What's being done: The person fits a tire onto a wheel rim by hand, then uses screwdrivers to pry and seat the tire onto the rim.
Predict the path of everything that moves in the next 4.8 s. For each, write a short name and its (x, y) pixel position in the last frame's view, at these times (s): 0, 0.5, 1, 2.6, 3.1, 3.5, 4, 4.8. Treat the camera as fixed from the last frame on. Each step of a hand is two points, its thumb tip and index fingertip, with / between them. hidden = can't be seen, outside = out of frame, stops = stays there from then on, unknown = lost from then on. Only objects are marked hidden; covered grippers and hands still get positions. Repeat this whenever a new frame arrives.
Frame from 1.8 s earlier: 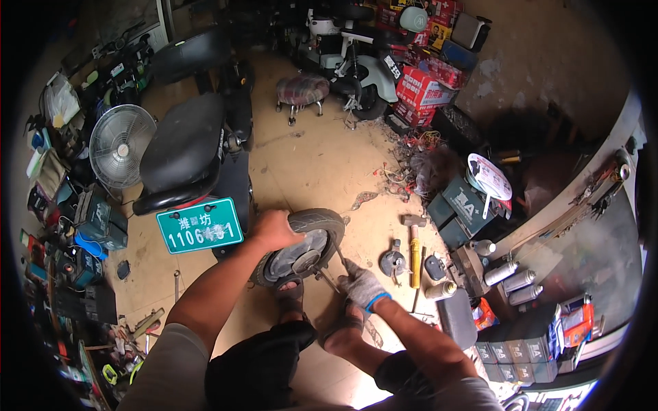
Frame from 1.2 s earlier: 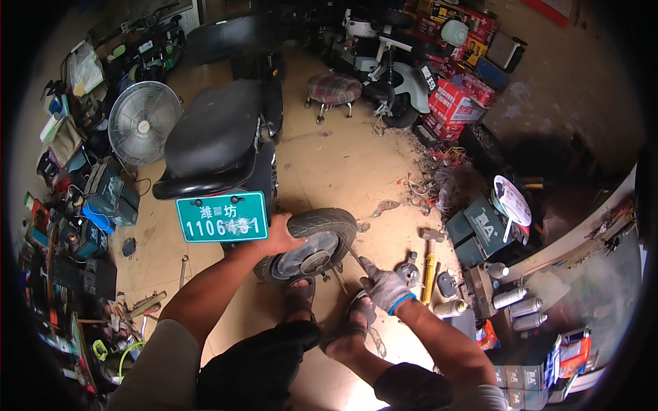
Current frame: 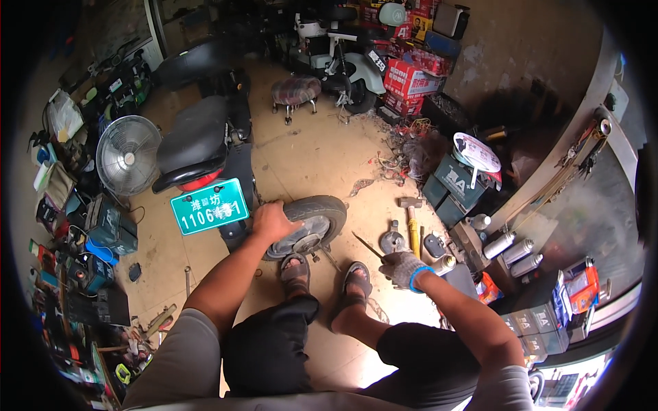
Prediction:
scooter wheel with black tire: (302, 228) (300, 219) (301, 218) (309, 216) (307, 217) (306, 214) (301, 212) (298, 210)
orange-handled screwdriver: (371, 249) (324, 256) (314, 255) (333, 238) (336, 238) (341, 236) (349, 235) (342, 236)
left hand: (300, 224)/(280, 208) (293, 207)/(271, 190) (292, 212)/(273, 200) (302, 207)/(283, 198) (299, 210)/(284, 196) (299, 204)/(285, 190) (293, 200)/(278, 187) (289, 191)/(275, 181)
right hand: (380, 272)/(382, 272) (313, 268)/(314, 266) (301, 260)/(299, 261) (321, 250)/(323, 251) (330, 253)/(337, 250) (346, 256)/(350, 254) (360, 256)/(362, 243) (357, 257)/(360, 254)

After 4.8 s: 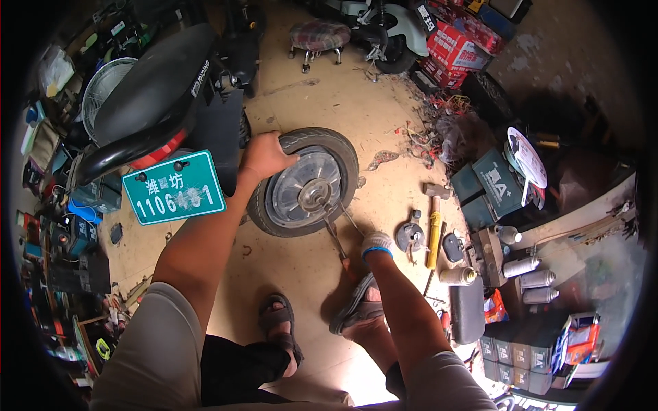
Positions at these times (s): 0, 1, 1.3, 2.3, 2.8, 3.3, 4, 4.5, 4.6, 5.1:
scooter wheel with black tire: (303, 183) (304, 183) (307, 187) (301, 187) (297, 189) (298, 191) (297, 196) (307, 196) stops
orange-handled screwdriver: (338, 245) (337, 252) hidden hidden hidden hidden hidden (305, 281) (316, 285) (331, 216)
left hand: (294, 158)/(278, 142) (297, 152)/(276, 146) (304, 157)/(279, 148) (292, 214)/(266, 204) (280, 193)/(260, 193) (288, 195)/(259, 190) (289, 184)/(261, 180) (296, 186)/(267, 175) (294, 189)/(266, 180) (299, 203)/(269, 189)
right hand: (365, 244)/(368, 240) (313, 268)/(312, 271) (308, 262)/(306, 260) (311, 231)/(297, 222) (311, 230)/(296, 223) (312, 233)/(298, 224) (313, 241)/(301, 240) (291, 302)/(299, 301) (297, 301)/(302, 303) (325, 227)/(317, 224)

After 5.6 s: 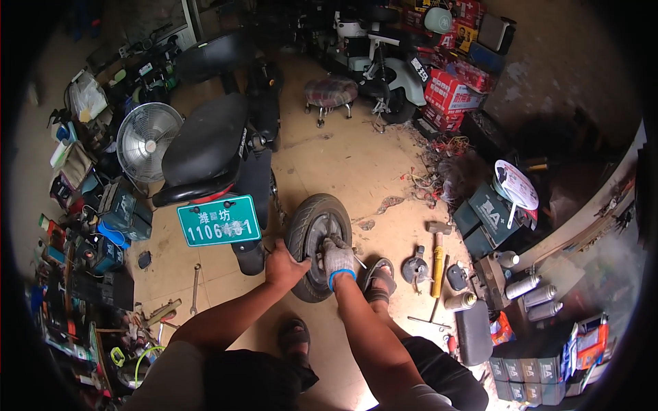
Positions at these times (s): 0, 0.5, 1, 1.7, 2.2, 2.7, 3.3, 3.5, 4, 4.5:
scooter wheel with black tire: (318, 245) (317, 246) (317, 245) (316, 248) (315, 258) (314, 255) (311, 252) (314, 253) stops
orange-handled screwdriver: (328, 228) (369, 236) (347, 256) (349, 260) (350, 269) (351, 270) (347, 269) (351, 267) (350, 271) (366, 265)
left hand: (308, 258)/(284, 244) (303, 259)/(282, 244) (305, 260)/(282, 243) (298, 263)/(276, 243) (293, 280)/(275, 258) (295, 268)/(274, 244) (270, 229)/(274, 245) (296, 230)/(285, 223) (310, 239)/(303, 215) (307, 243)/(304, 223)
right hand: (327, 238)/(322, 239) (378, 259)/(374, 260) (346, 263)/(343, 261) (349, 267)/(354, 260) (350, 271)/(352, 264) (348, 278)/(352, 272) (345, 280)/(348, 271) (346, 281)/(352, 274) (345, 285)/(352, 277) (371, 288)/(367, 283)

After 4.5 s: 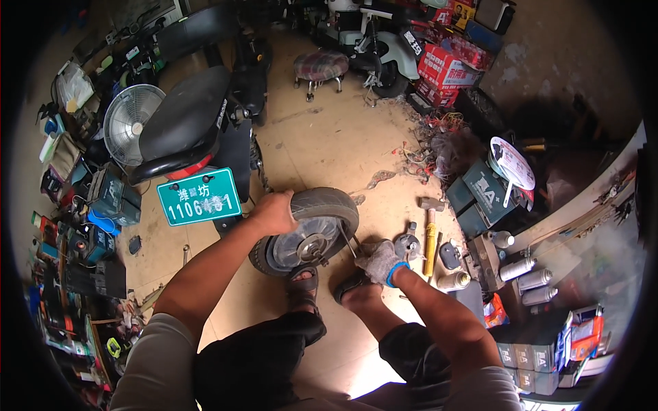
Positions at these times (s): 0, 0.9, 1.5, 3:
orange-handled screwdriver: (356, 241) (367, 234) (355, 234) (359, 197)
left hand: (293, 219)/(290, 198) (291, 218)/(284, 201) (287, 215)/(279, 199) (281, 219)/(277, 196)
right hand: (361, 266)/(357, 261) (376, 254)/(378, 243) (369, 255)/(364, 239) (381, 187)/(382, 184)

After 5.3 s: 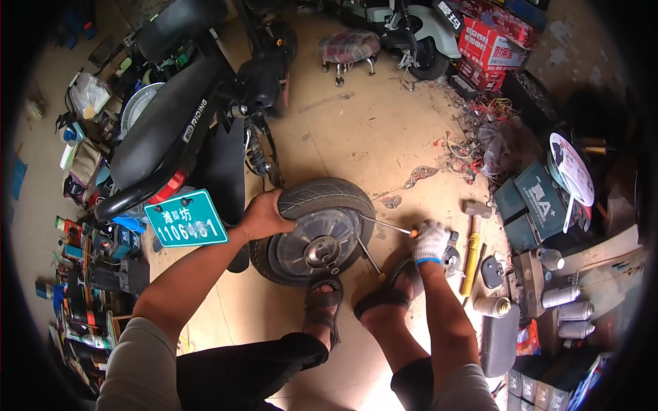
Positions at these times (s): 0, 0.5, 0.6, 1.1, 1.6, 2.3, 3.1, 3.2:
orange-handled screwdriver: (393, 226) (354, 163) (378, 149) (331, 252) (308, 245) (310, 243) (324, 247) (325, 249)
left hand: (293, 224)/(288, 201) (295, 224)/(290, 202) (296, 223)/(290, 200) (302, 219)/(296, 196) (309, 209)/(297, 194) (312, 206)/(299, 193) (309, 219)/(291, 195) (309, 222)/(292, 197)
right hand: (414, 230)/(420, 225) (383, 141)/(389, 135) (386, 189)/(401, 182) (323, 289)/(328, 285) (296, 274)/(304, 270) (297, 271)/(303, 263) (321, 275)/(324, 262) (321, 278)/(323, 267)

